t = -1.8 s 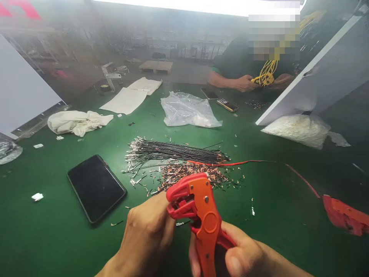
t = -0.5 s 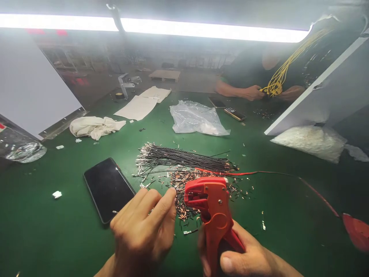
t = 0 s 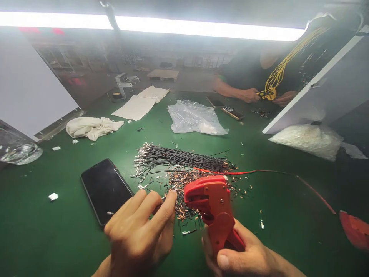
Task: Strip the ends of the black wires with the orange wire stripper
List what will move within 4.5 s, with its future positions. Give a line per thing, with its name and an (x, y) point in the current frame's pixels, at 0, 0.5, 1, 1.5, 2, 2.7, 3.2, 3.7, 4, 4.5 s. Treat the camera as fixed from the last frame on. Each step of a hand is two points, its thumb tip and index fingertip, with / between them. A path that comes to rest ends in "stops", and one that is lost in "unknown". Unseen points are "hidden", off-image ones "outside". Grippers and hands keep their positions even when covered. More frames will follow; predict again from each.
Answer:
orange wire stripper: (223, 220) (224, 216) (221, 218) (220, 218) (222, 216) (224, 217) (219, 214) (223, 187) (209, 198) (208, 200)
single black wire: (155, 209) (152, 205) (162, 213) (148, 207) (150, 207) (162, 215) (149, 208) (151, 207) (160, 211) (173, 220)
left hand: (168, 200)/(176, 195) (171, 200)/(176, 196) (176, 201)/(183, 201) (170, 202)/(178, 198) (169, 202)/(179, 197) (173, 206)/(182, 205) (171, 202)/(179, 200) (167, 198)/(174, 196) (175, 205)/(182, 204) (186, 217)/(193, 218)
right hand: (221, 266)/(217, 265) (221, 255)/(220, 257) (226, 259)/(217, 265) (224, 256)/(210, 260) (221, 254)/(218, 262) (220, 249)/(213, 242) (225, 242)/(205, 246) (217, 199)/(220, 189) (208, 208)/(217, 194) (212, 215)/(208, 200)

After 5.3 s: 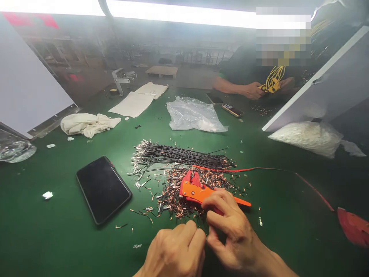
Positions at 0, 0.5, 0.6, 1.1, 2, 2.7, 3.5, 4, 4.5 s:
single black wire: (196, 236) (197, 238) (197, 238) (178, 211) (180, 213) (181, 217) (184, 214) (176, 212) (174, 203)
left hand: (195, 235)/(197, 255) (193, 237)/(198, 256) (192, 237)/(197, 257) (181, 212)/(189, 208) (183, 216)/(190, 216) (185, 215)/(188, 216) (184, 215)/(185, 224) (182, 211)/(182, 223) (176, 207)/(182, 210)
right hand: (214, 227)/(213, 233) (216, 227)/(213, 232) (217, 224)/(216, 230) (209, 215)/(209, 223) (205, 216)/(208, 226) (204, 216)/(206, 225) (203, 216)/(205, 225) (216, 204)/(219, 197) (223, 229)/(223, 198)

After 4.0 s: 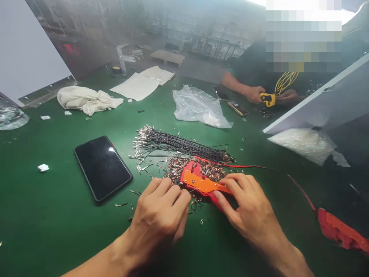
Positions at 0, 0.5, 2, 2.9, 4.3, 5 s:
orange wire stripper: (206, 185) (207, 185) (215, 182) (211, 179) (212, 186) (217, 189)
single black wire: (180, 195) (179, 186) (172, 192) (211, 238) (163, 196) (182, 193)
left hand: (186, 194)/(184, 206) (180, 190)/(187, 194) (179, 188)/(186, 185) (206, 232)/(219, 245) (175, 185)/(184, 181) (182, 195)/(192, 194)
right hand: (215, 192)/(219, 187) (218, 216)/(222, 188) (225, 221)/(203, 206) (221, 233)/(197, 188) (230, 246)/(199, 208) (238, 244)/(205, 218)

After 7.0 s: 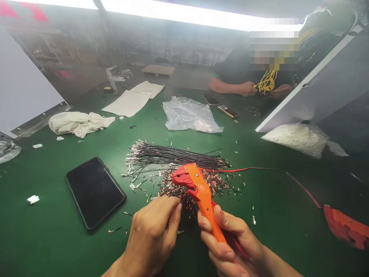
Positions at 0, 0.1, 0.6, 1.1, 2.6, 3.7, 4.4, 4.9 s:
orange wire stripper: (204, 194) (203, 194) (202, 193) (209, 198) (227, 187) (218, 188) (209, 206) (212, 204)
single black wire: (175, 206) (175, 206) (174, 206) (174, 211) (194, 221) (158, 210) (165, 213) (166, 210)
left hand: (176, 207)/(181, 210) (176, 207)/(181, 210) (172, 206)/(178, 207) (172, 210)/(180, 212) (189, 228)/(195, 225) (162, 205)/(168, 203) (171, 211)/(179, 213) (170, 209)/(180, 208)
right hand: (214, 203)/(208, 228) (213, 202)/(207, 227) (211, 199)/(203, 227) (227, 226)/(201, 239) (215, 211)/(210, 201) (235, 256)/(203, 215) outside/(200, 257) (243, 269)/(207, 255)

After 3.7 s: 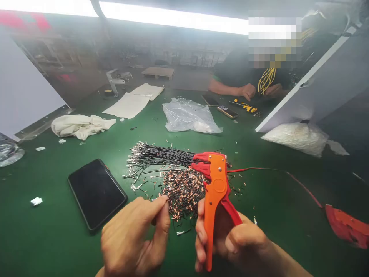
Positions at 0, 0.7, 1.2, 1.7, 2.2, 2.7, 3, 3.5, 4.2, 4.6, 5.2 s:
orange wire stripper: (218, 188) (208, 206) (211, 204) (214, 208) (216, 207) (216, 218) (217, 220) (219, 209) (219, 211) (221, 206) (225, 205)
single black wire: (159, 209) (165, 213) (166, 210) (136, 206) (137, 210) (146, 204) (146, 204) (135, 212) (148, 202) (144, 204) (148, 202)
left hand: (162, 205)/(168, 203) (172, 211)/(179, 212) (170, 209)/(180, 208) (150, 199)/(160, 195) (150, 202)/(158, 197) (159, 198)/(168, 197) (156, 198)/(167, 197) (142, 200)/(157, 193) (151, 202)/(159, 198) (151, 200)/(160, 193) (155, 207)/(163, 201)
right hand: (234, 254)/(202, 215) outside/(200, 255) (243, 268)/(207, 253) outside/(203, 248) (235, 276)/(206, 253) outside/(211, 263) outside/(214, 272) outside/(210, 253) (239, 276)/(207, 253) (243, 267)/(212, 248) (247, 267)/(215, 250)

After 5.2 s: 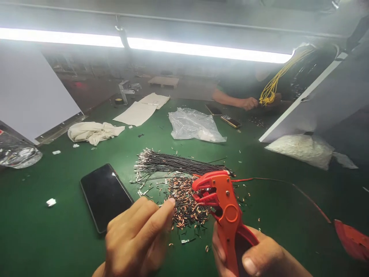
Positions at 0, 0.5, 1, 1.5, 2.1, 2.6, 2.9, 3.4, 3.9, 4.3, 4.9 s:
orange wire stripper: (230, 214) (226, 219) (218, 216) (217, 216) (218, 214) (229, 211) (224, 219) (222, 224) (223, 223) (225, 224) (226, 225)
single black wire: (159, 206) (159, 209) (168, 214) (180, 220) (183, 220) (162, 208) (159, 207) (158, 207) (163, 211) (164, 213) (162, 208)
left hand: (165, 211)/(173, 206) (168, 209)/(177, 207) (177, 219)/(186, 218) (185, 226)/(197, 223) (186, 227)/(198, 225) (167, 209)/(176, 203) (164, 205)/(171, 201) (164, 207)/(172, 203) (168, 213)/(176, 208) (170, 214)/(178, 211) (168, 210)/(177, 204)
right hand: (253, 276)/(221, 258) outside/(219, 262) (246, 271)/(218, 274) (243, 250)/(220, 276) (233, 237)/(223, 268) (248, 256)/(220, 250) (240, 270)/(212, 254) outside/(218, 270) outside (243, 275)/(225, 273) (239, 262)/(222, 271)

